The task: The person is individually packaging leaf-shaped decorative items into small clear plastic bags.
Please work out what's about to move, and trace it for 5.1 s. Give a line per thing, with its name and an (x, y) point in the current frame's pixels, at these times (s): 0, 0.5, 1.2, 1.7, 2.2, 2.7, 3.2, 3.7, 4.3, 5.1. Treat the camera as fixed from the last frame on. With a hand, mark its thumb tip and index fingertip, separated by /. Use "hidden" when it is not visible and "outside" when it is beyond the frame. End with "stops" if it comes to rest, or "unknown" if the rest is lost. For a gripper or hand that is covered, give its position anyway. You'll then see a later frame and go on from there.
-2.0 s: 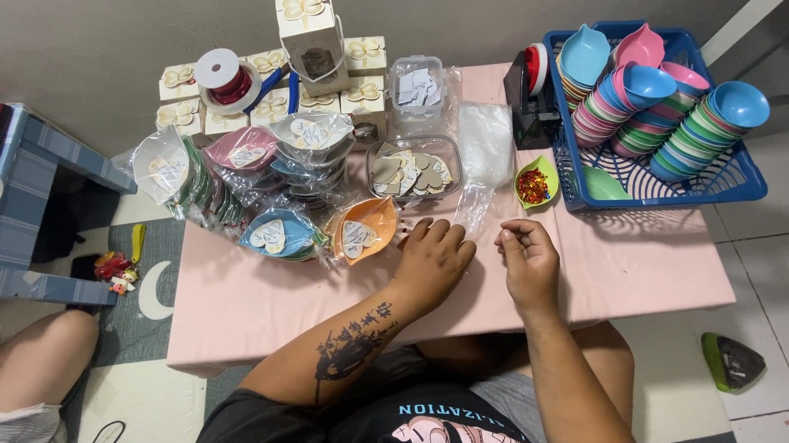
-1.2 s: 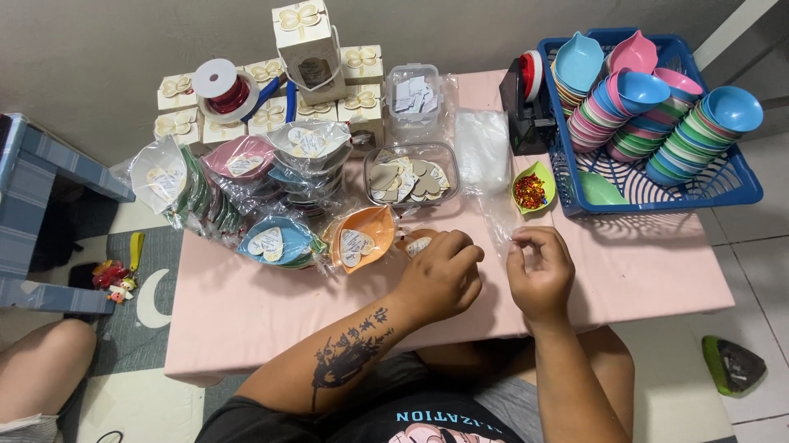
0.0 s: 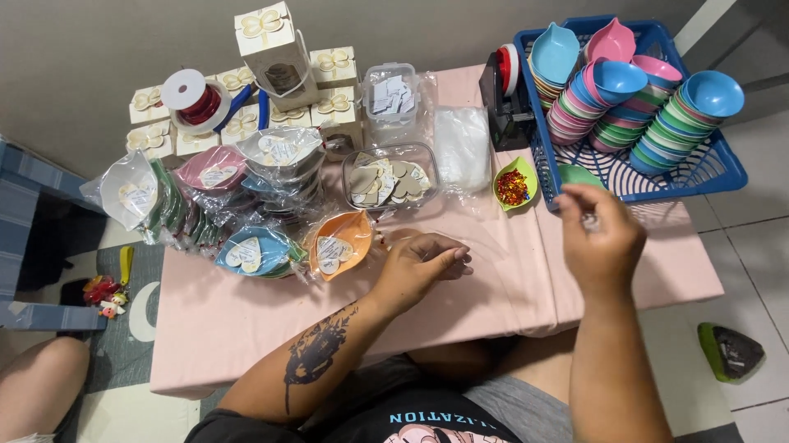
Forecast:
green leaf-shaped dish: (579, 177) (577, 184) (576, 199) (515, 262) (488, 257) (472, 252) (484, 277) (457, 291) (435, 323) (451, 303)
small clear plastic bag: (477, 250) (482, 252) (473, 246) (456, 234) (468, 250) (473, 255) (484, 278) (460, 285) (453, 318) (463, 295)
left hand: (465, 253)/(466, 251) (469, 258)/(470, 259) (459, 247)/(465, 249) (442, 229)/(454, 233) (465, 249)/(464, 235) (486, 271)/(479, 232) (466, 267)/(477, 247) (463, 260)/(474, 257) (458, 270)/(474, 269) (458, 267)/(474, 264)
right hand: (559, 198)/(563, 191) (571, 170)/(555, 153) (630, 188)/(623, 178) (563, 264)/(562, 270) (525, 255)/(524, 258) (508, 250)/(505, 249) (508, 251)/(512, 245) (484, 250)/(483, 249) (421, 188)/(415, 176) (484, 177)/(482, 161)

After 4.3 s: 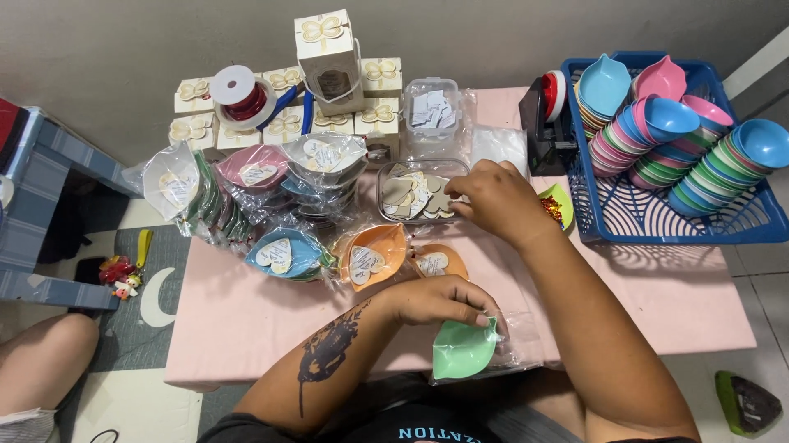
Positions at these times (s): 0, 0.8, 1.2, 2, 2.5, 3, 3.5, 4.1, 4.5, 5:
green leaf-shaped dish: (465, 348) (481, 329) (490, 312) (487, 314) (479, 287) (482, 286) (482, 287) (479, 288) stops
small clear plastic bag: (485, 346) (495, 322) (496, 302) (495, 309) (498, 284) (499, 283) (499, 285) (498, 288) (492, 289) (489, 293)
heart-shaped wooden tag: hidden (512, 197) (553, 261) (486, 309) (478, 293) (481, 291) hidden hidden hidden hidden
left hand: (495, 298)/(510, 298) (494, 294)/(509, 292) (493, 280)/(505, 272) (489, 277)/(501, 268) (495, 307)/(498, 254) (491, 304)/(500, 257) (488, 300)/(495, 264) (482, 298)/(488, 274) (486, 303)/(488, 274) (485, 310)/(488, 280)
right hand: (457, 208)/(453, 195) (529, 206)/(530, 190) (573, 263)/(576, 255) (526, 283)/(520, 286) (518, 288)/(516, 280) (521, 287)/(513, 281) (504, 284)/(506, 268) (521, 277)/(516, 268) (502, 292)/(499, 272) (502, 303)/(495, 288)

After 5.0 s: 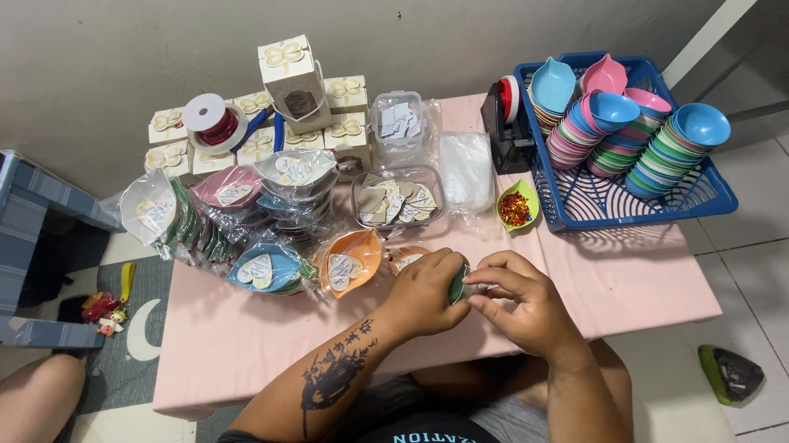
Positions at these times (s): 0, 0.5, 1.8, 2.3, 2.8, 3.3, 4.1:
green leaf-shaped dish: (455, 284) (455, 287) (462, 284) (465, 280) (461, 281) (462, 290) (469, 275)
left hand: (463, 300)/(463, 272) (464, 305)/(462, 277) (483, 296)/(477, 264) (477, 280)/(474, 264) (470, 280)/(468, 278) (474, 298)/(480, 268) (481, 285)/(473, 255)
right hand: (476, 290)/(468, 277) (487, 277)/(474, 273) (488, 273)/(481, 281) (485, 274)/(479, 279) (487, 278)/(483, 275) (488, 281)/(481, 281) (499, 272)/(496, 267)

